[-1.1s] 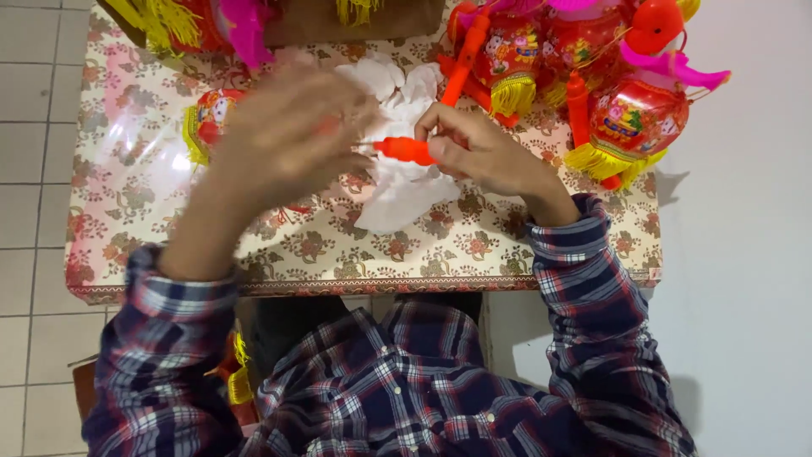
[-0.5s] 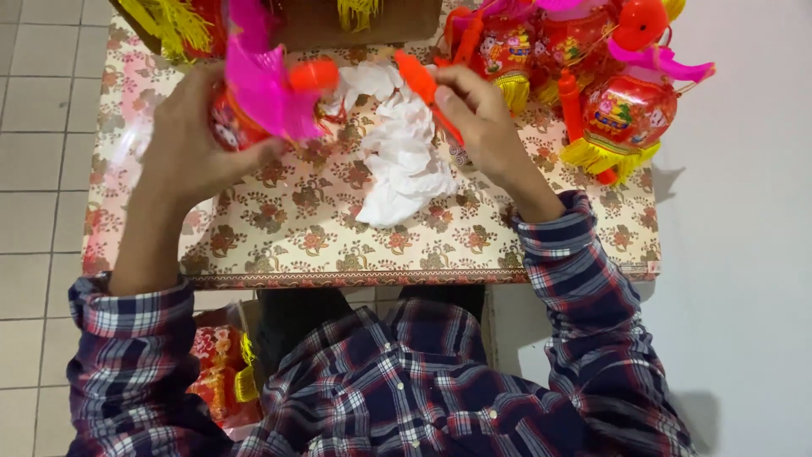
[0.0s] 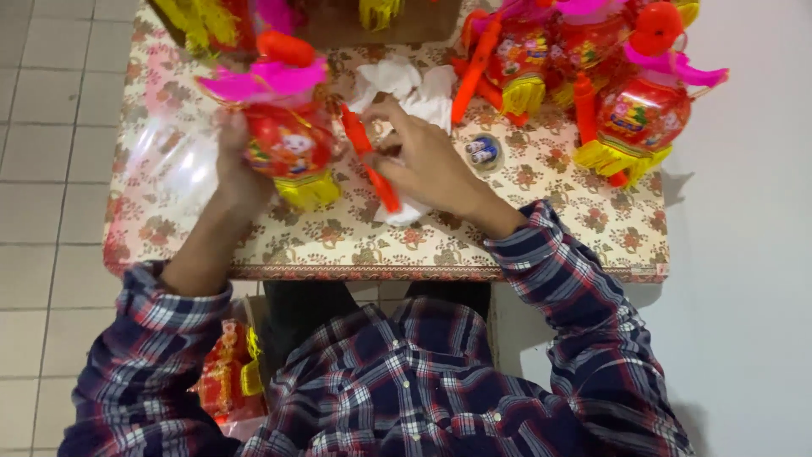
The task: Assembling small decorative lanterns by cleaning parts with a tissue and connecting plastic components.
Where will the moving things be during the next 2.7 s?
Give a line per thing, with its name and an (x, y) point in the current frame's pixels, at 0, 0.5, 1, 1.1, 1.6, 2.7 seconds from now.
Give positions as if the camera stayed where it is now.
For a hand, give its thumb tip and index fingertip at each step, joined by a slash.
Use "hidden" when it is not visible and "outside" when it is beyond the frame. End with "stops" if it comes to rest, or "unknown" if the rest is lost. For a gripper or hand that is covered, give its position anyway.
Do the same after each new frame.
red lantern with pink roof and yellow tassel: (287, 131) (298, 135) (295, 131) (292, 129) (310, 130) (324, 140)
red plastic handle stick: (370, 160) (364, 151) (364, 151) (364, 151) (373, 91) hidden
crumpled white tissue: (406, 114) (406, 114) (374, 119) (380, 122) (397, 114) (354, 127)
left hand: (238, 104)/(274, 85) (261, 120)/(302, 101) (258, 120)/(302, 106) (256, 119)/(299, 100) (289, 123)/(313, 106) (345, 166)/(346, 134)
right hand: (364, 166)/(360, 121) (398, 210)/(378, 121) (378, 174)/(365, 96) (372, 167)/(360, 109) (408, 103)/(403, 85) (367, 132)/(363, 107)

